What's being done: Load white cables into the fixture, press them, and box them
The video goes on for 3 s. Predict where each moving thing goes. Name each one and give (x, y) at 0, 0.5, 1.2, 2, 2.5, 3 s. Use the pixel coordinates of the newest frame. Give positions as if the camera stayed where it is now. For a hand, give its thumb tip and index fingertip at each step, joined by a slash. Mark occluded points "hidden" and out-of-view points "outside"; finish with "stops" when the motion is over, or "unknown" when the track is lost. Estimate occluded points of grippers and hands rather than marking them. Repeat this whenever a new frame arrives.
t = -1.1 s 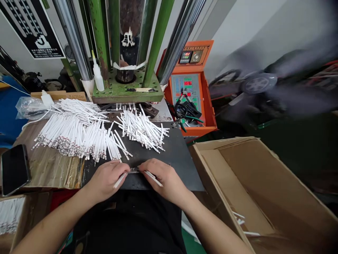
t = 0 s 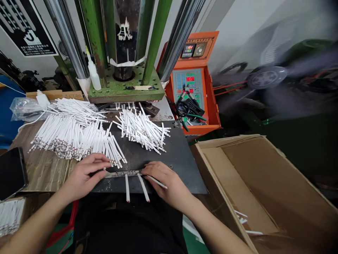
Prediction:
slotted metal fixture bar: (128, 173) (133, 173) (126, 181) stops
slotted metal fixture bar: (125, 106) (125, 106) (125, 106) (125, 106) (121, 97) (125, 99)
short white cable: (98, 171) (108, 180) (112, 192) stops
short white cable: (157, 182) (156, 186) (149, 192) stops
left hand: (107, 169)/(113, 162) (117, 178)/(120, 181) (108, 162)/(115, 157) (123, 140)/(123, 140) unknown
right hand: (149, 176)/(140, 174) (149, 175)/(142, 171) (119, 166)/(111, 153) (156, 124)/(158, 128) (138, 83)/(134, 78) (141, 102)/(140, 102)

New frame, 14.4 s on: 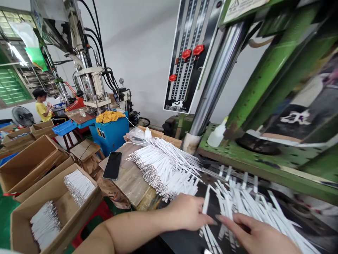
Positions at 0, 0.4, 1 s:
short white cable: (206, 201) (201, 195) outside
left hand: (213, 224)/(206, 216) (207, 206)/(209, 204) outside

